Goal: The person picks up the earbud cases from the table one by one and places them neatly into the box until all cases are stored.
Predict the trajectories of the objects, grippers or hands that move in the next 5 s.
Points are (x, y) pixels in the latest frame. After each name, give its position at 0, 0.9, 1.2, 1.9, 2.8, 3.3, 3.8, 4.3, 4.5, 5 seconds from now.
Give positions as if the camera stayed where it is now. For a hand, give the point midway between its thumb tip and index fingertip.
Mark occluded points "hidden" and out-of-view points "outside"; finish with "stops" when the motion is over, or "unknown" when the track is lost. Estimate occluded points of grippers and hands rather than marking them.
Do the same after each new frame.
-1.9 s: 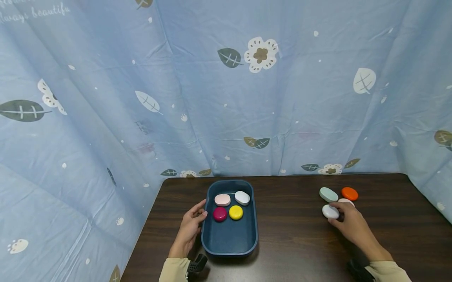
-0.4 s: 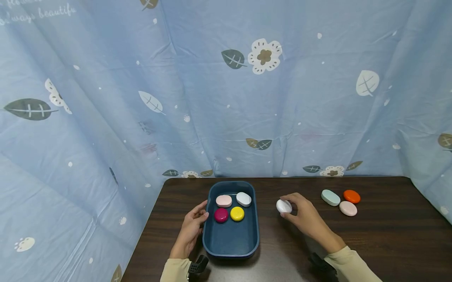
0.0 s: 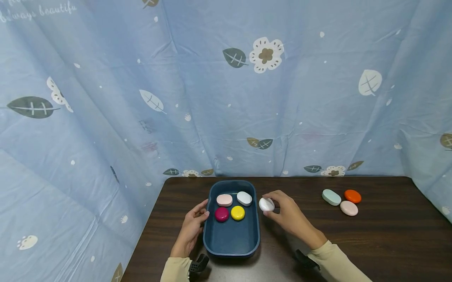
round white earbud case: (266, 204) (240, 210) (234, 214) (224, 219) (225, 227) stops
right hand: (264, 207) (236, 213) (229, 217) (219, 224) (219, 223) (249, 207) (285, 203) (314, 202) (321, 201) (333, 198)

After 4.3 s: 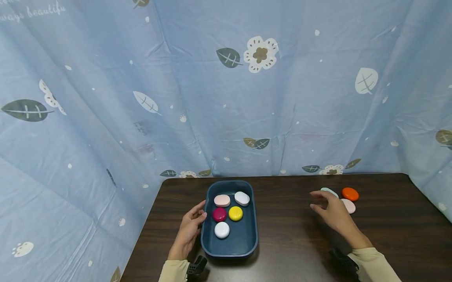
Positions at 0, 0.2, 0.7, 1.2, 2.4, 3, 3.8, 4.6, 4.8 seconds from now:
pale green oval earbud case: (329, 193) (329, 193) (329, 193) (329, 198) (309, 199) (280, 201) (252, 207) (237, 219) (237, 221)
right hand: (312, 202) (319, 201) (331, 197) (331, 197) (310, 200) (280, 202) (251, 209) (234, 224) (233, 226)

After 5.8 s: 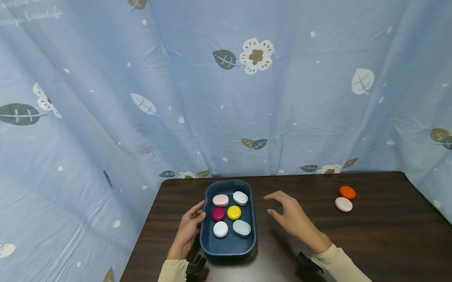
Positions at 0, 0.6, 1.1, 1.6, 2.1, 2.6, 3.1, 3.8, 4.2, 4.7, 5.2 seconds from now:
round pale pink earbud case: (343, 204) (343, 204) (343, 204) (344, 204) (344, 205) (340, 206) (317, 204) (270, 205) (253, 210) (241, 215) (230, 224)
right hand: (265, 206) (313, 209) (337, 207) (346, 208) (346, 206) (340, 207) (315, 206) (267, 208) (249, 214) (237, 220) (225, 229)

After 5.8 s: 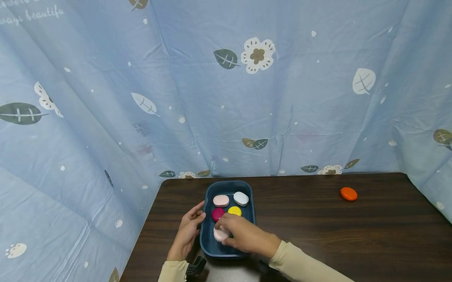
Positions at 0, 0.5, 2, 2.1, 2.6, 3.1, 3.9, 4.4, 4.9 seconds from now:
round pale pink earbud case: (221, 233) (219, 238) (217, 247) stops
orange earbud case: (349, 193) (349, 193) (349, 193) (349, 193) (349, 193) (349, 193) (346, 195) (323, 199) (294, 202)
right hand: (216, 241) (214, 245) (296, 203) (303, 202) (329, 195) (342, 191) (346, 195) (321, 200) (290, 204)

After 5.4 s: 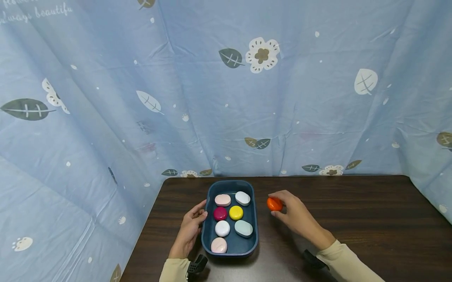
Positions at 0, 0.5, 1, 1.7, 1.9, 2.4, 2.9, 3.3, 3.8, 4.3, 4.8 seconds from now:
orange earbud case: (275, 204) (256, 210) (245, 218) (239, 228) (238, 230) (237, 234) (237, 237) (237, 239) (240, 246) stops
right hand: (270, 207) (250, 214) (240, 223) (232, 235) (231, 236) (230, 242) (230, 245) (231, 247) (233, 240) (259, 224) (289, 220)

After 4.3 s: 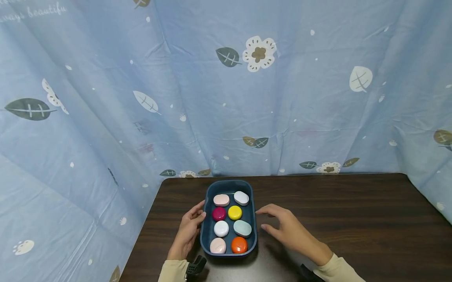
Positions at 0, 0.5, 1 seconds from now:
right hand: (258, 222) (288, 218) (314, 216)

